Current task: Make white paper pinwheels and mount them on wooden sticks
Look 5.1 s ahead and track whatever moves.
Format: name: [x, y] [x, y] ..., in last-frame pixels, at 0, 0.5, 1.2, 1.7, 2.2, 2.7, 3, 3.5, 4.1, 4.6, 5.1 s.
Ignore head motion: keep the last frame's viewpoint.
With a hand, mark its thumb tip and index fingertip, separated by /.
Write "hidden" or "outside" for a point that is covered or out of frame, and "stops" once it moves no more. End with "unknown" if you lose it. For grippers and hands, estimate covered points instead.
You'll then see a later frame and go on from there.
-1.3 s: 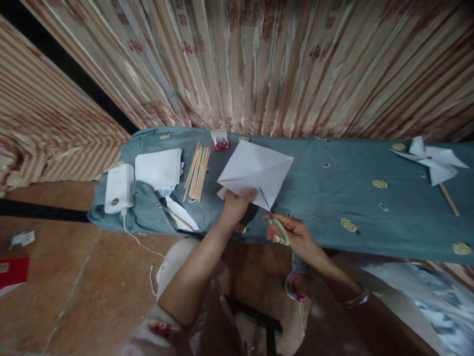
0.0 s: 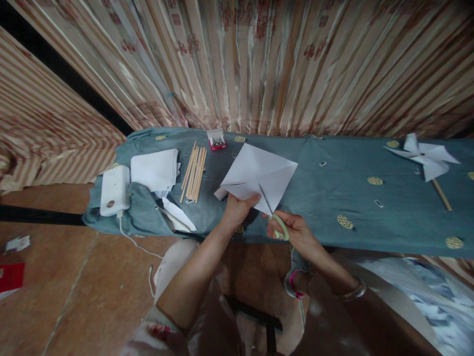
white paper square with diagonal slits: [257, 175] [255, 175] [247, 171] [271, 190] [277, 185] [263, 180] [250, 173] [248, 169] [249, 169] [247, 168] [255, 175]
green-handled scissors: [272, 214] [272, 213] [288, 217] [324, 186] [316, 185] [298, 191] [292, 202] [270, 224] [269, 222] stops
left hand: [260, 195]/[254, 186] [261, 195]/[253, 185] [249, 188]/[244, 179] [262, 206]/[260, 196] [251, 184]/[260, 185] [253, 184]/[257, 180] [235, 181]/[238, 175] [231, 177]/[237, 173] [232, 179]/[237, 174] [232, 178]/[236, 173] [239, 181]/[242, 175]
right hand: [269, 220]/[264, 224] [268, 220]/[265, 224] [285, 229]/[278, 222] [314, 190]/[309, 187] [300, 193]/[303, 190] [283, 196]/[288, 192] [287, 207]/[279, 205] [266, 229]/[257, 230] [265, 230]/[258, 229] [263, 231]/[259, 229] [266, 228]/[262, 227]

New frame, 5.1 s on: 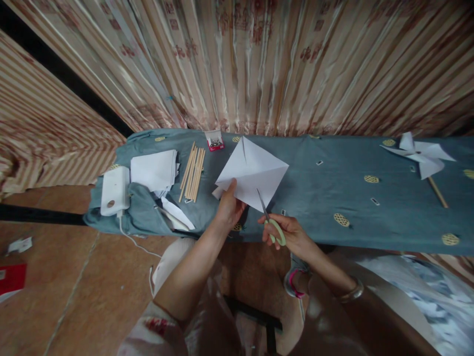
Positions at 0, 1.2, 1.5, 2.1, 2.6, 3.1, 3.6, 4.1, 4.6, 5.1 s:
white paper square with diagonal slits: [252, 174] [253, 177] [256, 177] [256, 176] [257, 176] [258, 177] [258, 178] [254, 179] [259, 185] [270, 207]
green-handled scissors: [267, 218] [269, 214] [272, 214] [272, 215] [272, 213] [273, 213] [273, 213] [273, 218] [336, 185] [303, 200]
left hand: [236, 181]/[239, 175] [240, 183]/[244, 179] [242, 183]/[248, 180] [242, 182]/[248, 178] [242, 182]/[250, 180] [243, 183]/[250, 179] [243, 184]/[250, 179] [238, 181]/[243, 176] [244, 183]/[246, 179] [255, 190]/[257, 191]
right hand: [262, 225]/[259, 226] [261, 222]/[260, 223] [264, 219]/[260, 220] [266, 218]/[261, 223] [265, 217]/[261, 222] [264, 218]/[263, 224] [264, 218]/[265, 225] [269, 223]/[266, 230] [314, 194]/[316, 187] [290, 210]/[296, 199]

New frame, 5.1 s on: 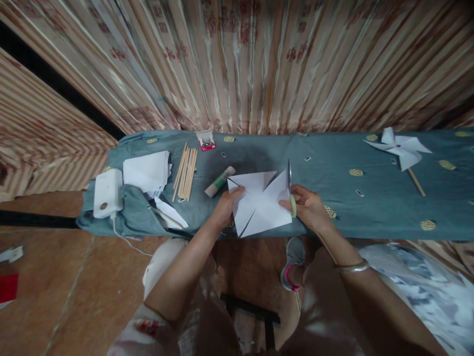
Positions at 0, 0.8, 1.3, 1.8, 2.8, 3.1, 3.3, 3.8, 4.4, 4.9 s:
white paper square with diagonal slits: [260, 203] [275, 172] [257, 178] [239, 167] [243, 168] [241, 168] [241, 168] [245, 172] [247, 172] [250, 172]
green-handled scissors: [290, 194] [311, 173] [288, 178] [272, 199] [265, 211] [265, 212] [265, 211] [266, 210] stops
left hand: [245, 187]/[247, 188] [274, 203]/[264, 182] [260, 189]/[254, 180] [241, 179]/[237, 172] [246, 179]/[239, 168] [245, 179]/[240, 170] [245, 179]/[241, 174] [249, 182]/[244, 176] [251, 185]/[245, 179] [253, 185]/[247, 181]
right hand: [278, 204]/[284, 194] [291, 175]/[298, 175] [271, 183]/[278, 180] [270, 202]/[263, 206] [260, 219]/[257, 223] [261, 218]/[258, 221] [260, 220]/[258, 221] [260, 219]/[259, 219] [258, 220]/[258, 218] [258, 218]/[261, 212]

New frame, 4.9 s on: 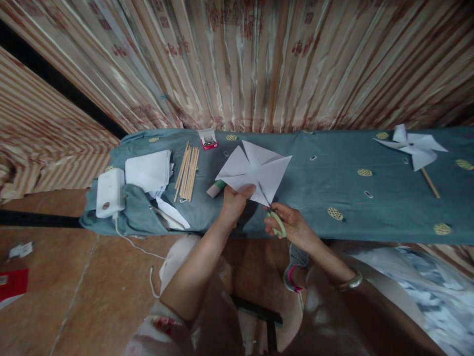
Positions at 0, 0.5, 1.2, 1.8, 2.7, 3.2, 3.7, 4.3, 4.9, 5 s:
white paper square with diagonal slits: [253, 172] [255, 174] [255, 174] [257, 175] [261, 175] [270, 187] stops
green-handled scissors: [270, 210] [271, 209] [271, 209] [272, 209] [310, 212] [316, 196] stops
left hand: [256, 186]/[250, 181] [257, 187]/[252, 182] [258, 189]/[252, 182] [259, 189]/[254, 183] [263, 189]/[257, 181] [267, 196]/[260, 184] [228, 198]/[228, 184] [182, 196]/[188, 188] [203, 193]/[206, 187] [211, 194]/[209, 184]
right hand: [261, 221]/[264, 213] [262, 221]/[264, 206] [262, 219]/[264, 208] [262, 218]/[263, 210] [308, 220]/[311, 214] [317, 199]/[320, 196] [265, 203]/[263, 191] [266, 200]/[262, 193] [270, 202]/[261, 191] [270, 203]/[260, 191]

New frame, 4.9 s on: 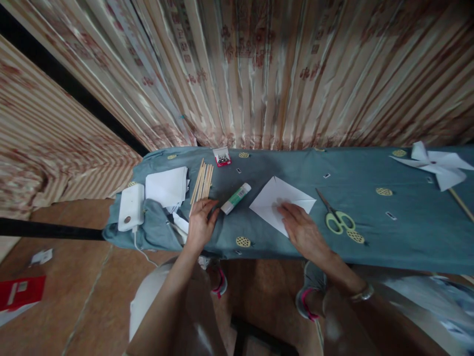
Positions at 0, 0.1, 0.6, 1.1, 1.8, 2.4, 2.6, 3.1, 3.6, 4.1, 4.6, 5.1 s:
green and white glue stick: [238, 197] [237, 197] [245, 197] [267, 198] [311, 206] [351, 202] [349, 201] [338, 200] [322, 195] [325, 184] [302, 191] [300, 192]
white glue stick cap: [227, 208] [226, 207] [231, 207] [252, 210] [227, 202] [232, 200] stops
left hand: [217, 209]/[220, 203] [226, 210]/[224, 200] [239, 205]/[238, 205] [260, 206]/[258, 214] [234, 205]/[233, 197] [306, 264]/[317, 260] [338, 294]/[345, 281] [329, 325]/[337, 295] [322, 323]/[332, 294] [287, 233]/[293, 221] [289, 235]/[290, 213] [288, 235]/[290, 214]
right hand: [285, 220]/[275, 208] [285, 221]/[274, 208] [281, 222]/[276, 209] [278, 225]/[279, 207] [316, 198]/[308, 204] [359, 195]/[342, 199] [362, 194]/[342, 197] [344, 192]/[331, 196] [324, 188]/[317, 196] [315, 181]/[314, 190] [288, 198]/[293, 194] [286, 200]/[292, 195]

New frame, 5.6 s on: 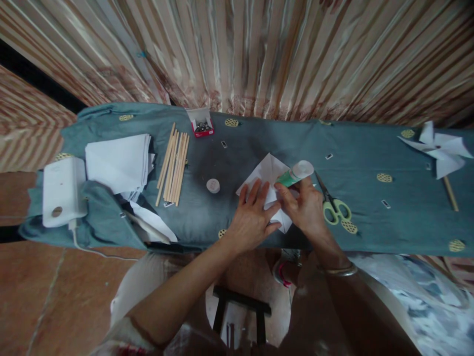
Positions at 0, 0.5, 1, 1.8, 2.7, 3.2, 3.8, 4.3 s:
green and white glue stick: [293, 175] [287, 178] [289, 182] [296, 186] [299, 179] [295, 175] [296, 177] [293, 182]
right hand: [277, 185]/[284, 179] [271, 187]/[277, 182] [272, 194]/[279, 188] [279, 197]/[285, 191] [282, 190]/[288, 185] [277, 187]/[284, 179] [280, 188]/[286, 182] [278, 194]/[284, 189]

